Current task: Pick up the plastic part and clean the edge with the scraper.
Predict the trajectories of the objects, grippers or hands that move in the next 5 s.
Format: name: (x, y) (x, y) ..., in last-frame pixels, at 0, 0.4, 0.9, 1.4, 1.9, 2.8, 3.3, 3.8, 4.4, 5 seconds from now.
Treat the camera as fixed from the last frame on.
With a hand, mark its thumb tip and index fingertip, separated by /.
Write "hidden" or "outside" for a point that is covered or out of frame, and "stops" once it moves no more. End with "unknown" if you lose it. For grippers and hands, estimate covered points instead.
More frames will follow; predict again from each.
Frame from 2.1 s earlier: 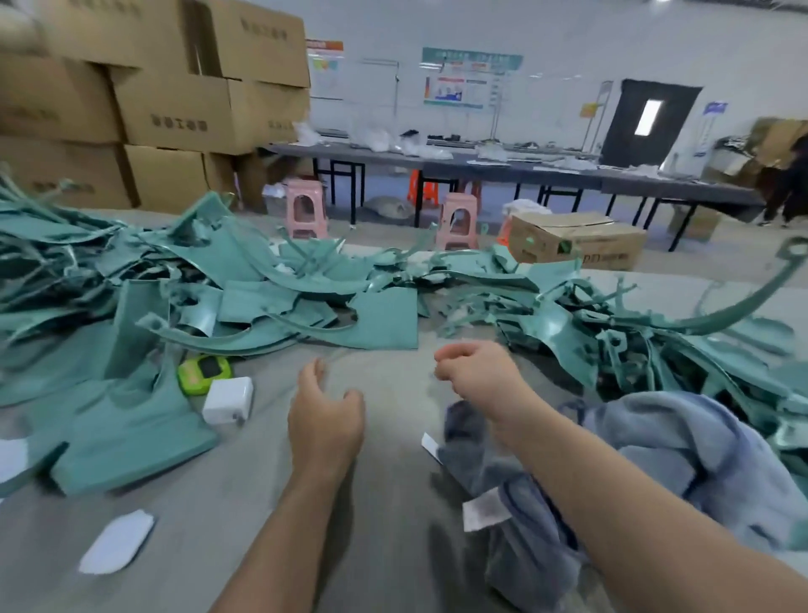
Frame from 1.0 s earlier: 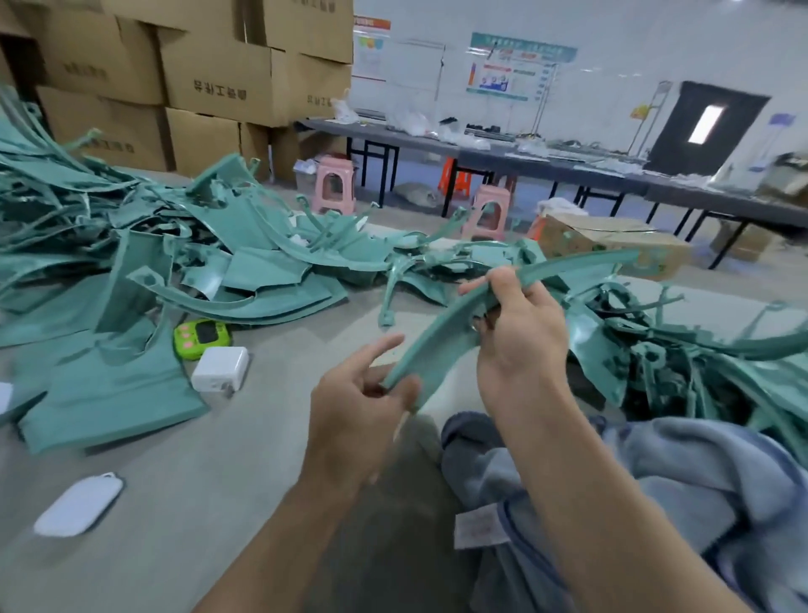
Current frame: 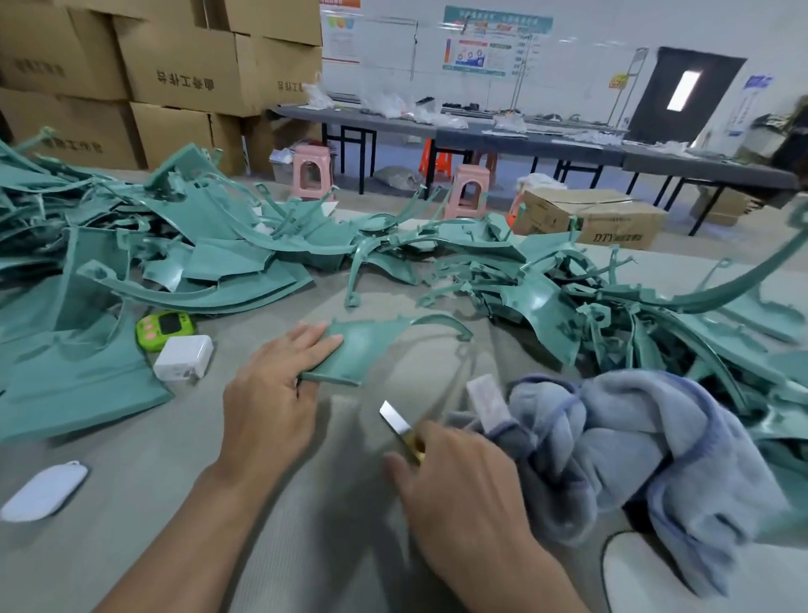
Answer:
green plastic part with curved arm: (362, 345) (345, 372) (359, 383) (363, 386) (352, 387) (345, 390) (351, 374) (347, 408) stops
scraper with yellow handle: (404, 431) (411, 425) (385, 416) (385, 413) (453, 373) (486, 383) (481, 368) (454, 373) (450, 374) (474, 374)
left hand: (308, 374)/(338, 334) (313, 399)/(331, 347) (337, 403)/(342, 349) (347, 417)/(343, 357) (324, 406)/(351, 354) (312, 408)/(352, 362) (343, 396)/(346, 369) (329, 402)/(336, 403) stops
right hand: (386, 444)/(413, 446) (428, 431)/(443, 441) (407, 418)/(402, 426) (415, 423)/(407, 425) (466, 395)/(459, 412) (492, 385)/(499, 426) (483, 388)/(474, 412) (466, 389)/(477, 423) (464, 390)/(467, 412) (484, 388)/(482, 405)

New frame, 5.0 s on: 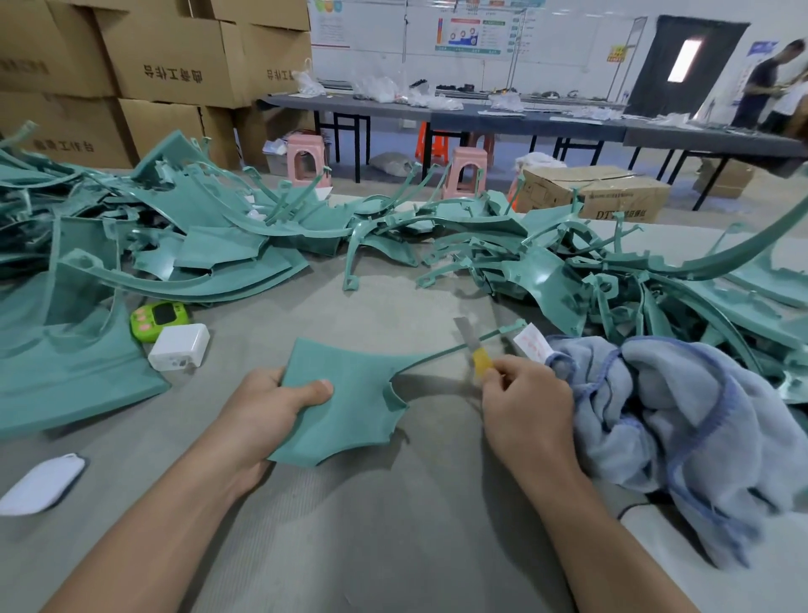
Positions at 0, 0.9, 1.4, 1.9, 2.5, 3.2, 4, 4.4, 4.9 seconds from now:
green plastic part with curved arm: (348, 396) (344, 396) (343, 389) (338, 381) (336, 355) (347, 345) (326, 320) (357, 350) (338, 333)
scraper with yellow handle: (477, 353) (416, 405) (420, 383) (413, 396) (369, 409) (366, 394) (440, 344) (442, 370) (454, 389)
left hand: (330, 388)/(335, 389) (326, 389)/(334, 392) (323, 379)/(330, 385) (319, 375)/(326, 380) (304, 352)/(322, 356) (312, 354)/(320, 370) (301, 332)/(298, 316) (327, 352)/(318, 327) (343, 367)/(339, 342)
right hand: (488, 366)/(487, 384) (440, 404)/(420, 377) (446, 395)/(429, 382) (440, 407)/(430, 414) (398, 434)/(388, 440) (387, 425)/(388, 440) (460, 380)/(456, 383) (462, 394)/(457, 413) (452, 425)/(457, 441)

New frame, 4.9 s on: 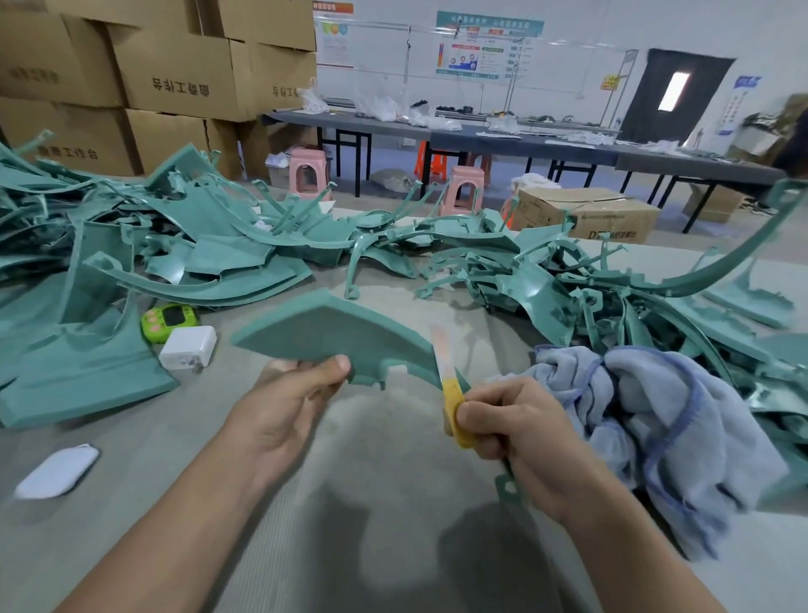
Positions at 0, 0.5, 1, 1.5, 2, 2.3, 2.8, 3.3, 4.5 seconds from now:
green plastic part with curved arm: (343, 335) (338, 297) (389, 382) (393, 389) (401, 370) (399, 372) (406, 383) (433, 401) (393, 374)
scraper with yellow handle: (449, 388) (500, 345) (443, 401) (454, 386) (443, 434) (447, 408) (469, 393) (484, 365) (477, 346)
left hand: (347, 368)/(343, 344) (272, 344)/(295, 281) (344, 404)/(383, 371) (342, 397)/(380, 380) (356, 381)/(380, 356) (355, 383)/(381, 361) (360, 384)/(384, 364) (363, 394)/(418, 383) (359, 403)/(386, 356)
right hand: (447, 422)/(451, 435) (494, 378)/(475, 384) (448, 412)/(448, 425) (469, 398)/(468, 414) (455, 451)/(449, 460) (457, 430)/(460, 449) (479, 414)/(478, 436) (478, 391)/(470, 395) (491, 364)/(483, 387)

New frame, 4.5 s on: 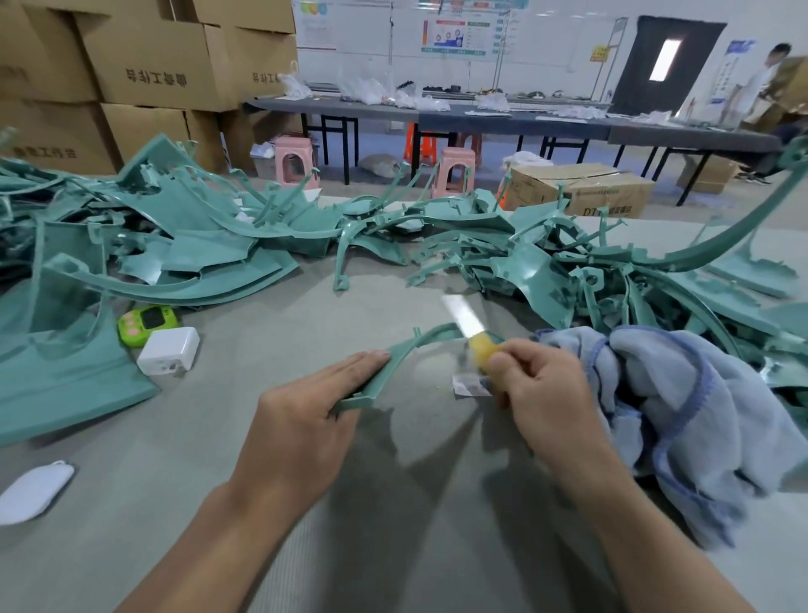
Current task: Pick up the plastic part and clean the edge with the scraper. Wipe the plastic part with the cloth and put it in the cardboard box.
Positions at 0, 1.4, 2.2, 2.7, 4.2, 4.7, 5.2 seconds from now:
green plastic part with curved arm: (385, 369) (409, 322) (364, 379) (360, 369) (461, 375) (404, 417) (385, 421)
scraper with yellow handle: (473, 334) hidden (446, 405) stops
blue-grey cloth: (669, 407) (563, 408) (622, 396) (600, 385) (629, 425) (649, 419) (659, 417)
left hand: (350, 400)/(376, 350) (319, 337)/(353, 344) (341, 350)/(332, 400) (308, 339)/(307, 388) (372, 368)/(375, 379) (366, 374)/(378, 366) (350, 379)/(362, 373)
right hand: (489, 353)/(481, 377) (343, 384)/(323, 317) (451, 332)/(446, 332) (555, 298)/(559, 306) (384, 438)/(364, 388) (490, 361)/(487, 345) (511, 348)/(510, 336)

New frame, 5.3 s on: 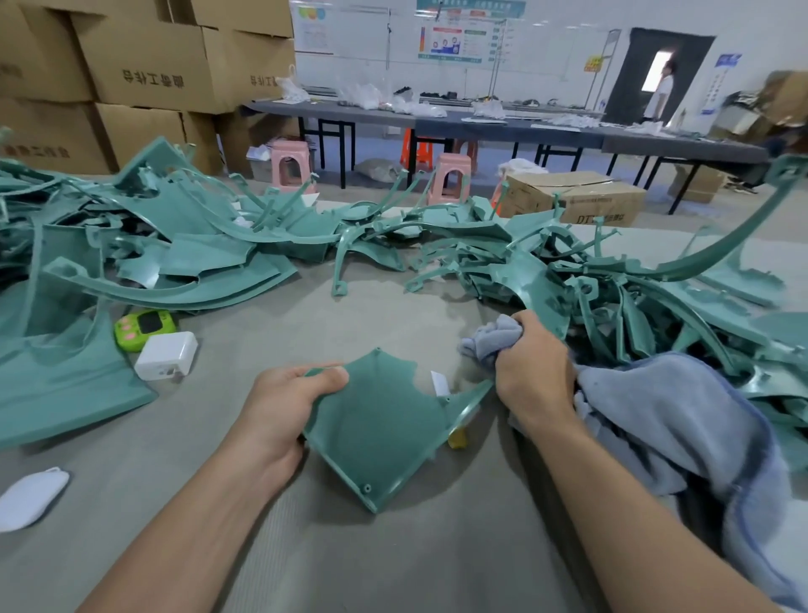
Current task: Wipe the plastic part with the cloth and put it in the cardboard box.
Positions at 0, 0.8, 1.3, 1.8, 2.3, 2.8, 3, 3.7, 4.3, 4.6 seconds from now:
green plastic part with curved arm: (381, 423) (372, 383) (354, 371) (391, 497) (377, 468) (347, 405) (351, 411) (358, 408) (387, 361) (456, 364)
blue-grey cloth: (663, 423) (673, 421) (659, 416) (604, 421) (616, 429) (630, 432) (628, 430) (664, 469) stops
left hand: (344, 380)/(354, 375) (330, 340)/(323, 317) (418, 397)/(412, 359) (347, 400)/(322, 337) (366, 364)/(407, 382) (334, 366)/(354, 386) (335, 363)/(351, 382) (325, 359)/(342, 373) (374, 381)/(380, 353) (458, 490)/(479, 382)
right hand: (501, 349)/(505, 342) (532, 349)/(526, 332) (518, 355)/(510, 330) (377, 430)/(358, 382) (389, 414)/(378, 380) (370, 455)/(353, 444) (385, 431)/(365, 406) (407, 428)/(410, 347) (445, 366)/(457, 340) (458, 390)/(444, 380)

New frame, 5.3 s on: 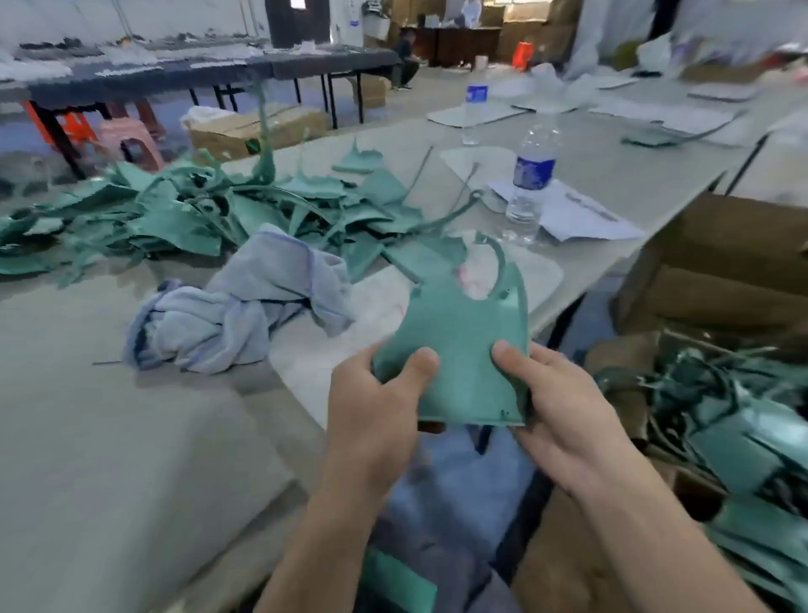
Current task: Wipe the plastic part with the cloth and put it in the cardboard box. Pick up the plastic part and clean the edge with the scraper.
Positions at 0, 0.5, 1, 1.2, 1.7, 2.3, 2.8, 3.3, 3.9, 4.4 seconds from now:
green plastic part with curved arm: (457, 348) outside outside outside hidden hidden hidden hidden hidden hidden
tangled bunch of green plastic parts: outside outside outside outside outside outside outside outside (22, 308) (80, 284)
left hand: (426, 350)/(437, 351) (793, 610)/outside (739, 540)/(751, 504) (690, 471)/(716, 456) (320, 269)/(312, 315) outside outside outside outside (25, 336)/outside
right hand: (491, 348)/(462, 346) outside outside/(766, 608) (670, 485)/(662, 467) (317, 337)/(285, 336) (44, 308)/(18, 277) outside outside outside (140, 232)/(117, 221)

